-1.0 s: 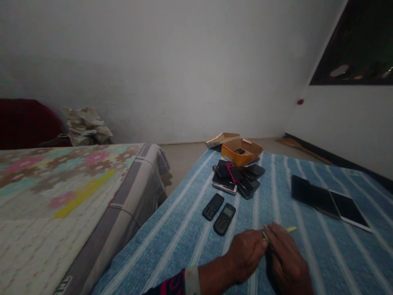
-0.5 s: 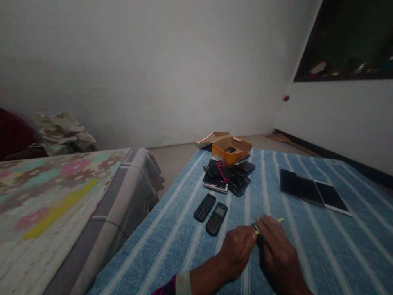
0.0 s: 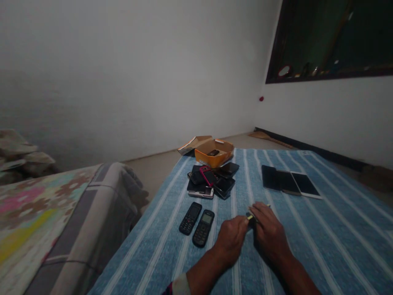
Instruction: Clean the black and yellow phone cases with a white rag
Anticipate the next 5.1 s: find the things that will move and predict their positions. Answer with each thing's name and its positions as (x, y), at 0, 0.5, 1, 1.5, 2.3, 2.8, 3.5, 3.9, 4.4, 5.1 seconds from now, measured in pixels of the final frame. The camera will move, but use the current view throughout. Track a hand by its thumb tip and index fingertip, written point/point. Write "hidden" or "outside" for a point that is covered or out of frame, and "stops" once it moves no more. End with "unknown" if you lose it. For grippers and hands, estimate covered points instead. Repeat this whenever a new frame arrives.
yellow phone: (256, 214) (255, 214) (256, 215) (258, 212) (258, 213) (259, 217) (258, 221) (258, 226) (258, 228) (258, 230)
small white rag: (250, 215) (256, 209) (260, 209) (249, 216) (248, 217) (262, 211) (252, 222) (264, 219) (269, 219) (260, 221)
left hand: (246, 219)/(250, 233) (246, 218)/(251, 228) (247, 219)/(251, 230) (247, 219)/(251, 227) (248, 220)/(252, 229) (250, 223)/(253, 232) (253, 228)/(255, 231) (254, 239)/(253, 226) (254, 245)/(254, 228) (250, 247)/(251, 226)
right hand: (259, 220)/(248, 210) (263, 218)/(251, 206) (269, 216)/(256, 204) (258, 218)/(246, 212) (253, 218)/(246, 222) (268, 213)/(258, 213) (257, 224)/(248, 225) (273, 227)/(259, 220) (278, 227)/(266, 217) (264, 242)/(252, 228)

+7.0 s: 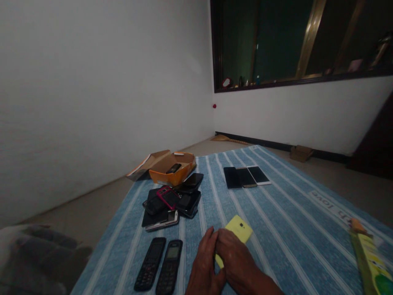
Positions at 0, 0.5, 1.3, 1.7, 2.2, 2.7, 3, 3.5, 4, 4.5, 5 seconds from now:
small white rag: (220, 232) (221, 234) (239, 227) (226, 249) (217, 246) (228, 246) (249, 226) (250, 227) (249, 229) (243, 222) (242, 226)
left hand: (223, 265)/(215, 234) (222, 267)/(217, 235) (223, 269)/(219, 236) (215, 251)/(214, 230) (211, 244)/(214, 229) (214, 248)/(216, 232) (222, 258)/(220, 235) (227, 264)/(224, 238) stops
right hand: (214, 252)/(207, 245) (225, 249)/(216, 237) (246, 246)/(234, 235) (238, 278)/(221, 262) (225, 271)/(212, 253) (237, 265)/(222, 252) (259, 246)/(244, 232) (260, 252)/(246, 236) (257, 252)/(245, 237) (250, 243)/(240, 236) (247, 241)/(237, 235)

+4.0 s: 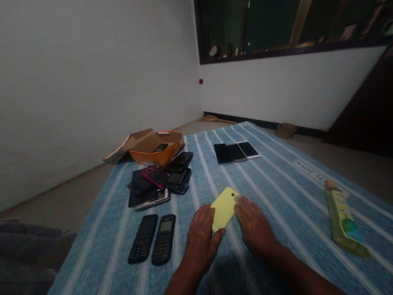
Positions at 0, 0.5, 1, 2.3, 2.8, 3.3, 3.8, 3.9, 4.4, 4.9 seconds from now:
small white rag: (237, 199) (232, 193) (231, 197) (225, 194) (225, 193) (227, 194) (225, 193) stops
right hand: (244, 216)/(233, 206) (238, 210)/(229, 205) (235, 208)/(227, 205) (230, 202)/(223, 199) (228, 202)/(222, 199) (230, 204)/(223, 201) (229, 203)/(223, 200) stops

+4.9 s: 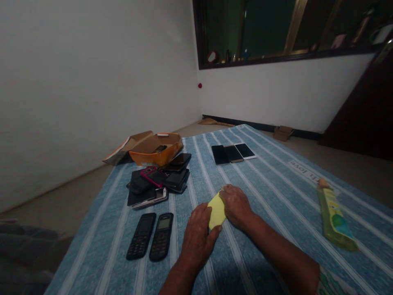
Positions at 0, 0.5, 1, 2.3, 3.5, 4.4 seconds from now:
small white rag: (222, 191) (223, 194) (225, 192) (206, 205) (225, 196) hidden
left hand: (217, 227)/(213, 210) (216, 227)/(213, 210) (217, 227)/(213, 210) (214, 225)/(203, 200) (214, 225)/(205, 202) (214, 228)/(209, 205)
right hand: (226, 201)/(221, 201) (226, 204)/(221, 202) (228, 206)/(222, 205) (205, 218)/(203, 215) (228, 214)/(220, 203) (207, 230)/(197, 225)

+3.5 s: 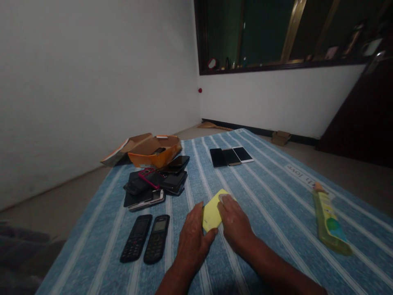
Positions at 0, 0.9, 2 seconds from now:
left hand: (210, 228)/(202, 204) (210, 230)/(206, 207) (203, 234)/(203, 211)
right hand: (225, 216)/(217, 205) (203, 233)/(193, 227) (207, 228)/(203, 228)

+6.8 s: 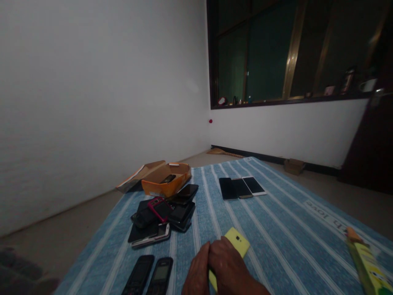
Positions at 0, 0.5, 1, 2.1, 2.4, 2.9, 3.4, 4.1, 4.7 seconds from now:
small white rag: hidden (214, 245) (229, 227) (225, 230) (220, 233) (216, 239) (224, 230) (214, 239) (214, 238)
left hand: (210, 281)/(205, 247) (215, 287)/(210, 248) (215, 287)/(210, 248) (220, 284)/(214, 252) (217, 283)/(214, 251) (219, 283)/(215, 251) (219, 282)/(215, 254) (215, 281)/(217, 254) unknown
right hand: (208, 268)/(201, 261) (219, 254)/(213, 255) (234, 239)/(225, 238) (228, 245)/(221, 244) (223, 248)/(217, 248) (217, 257)/(211, 252) (227, 245)/(219, 241) (213, 260)/(209, 248) (213, 257)/(209, 251)

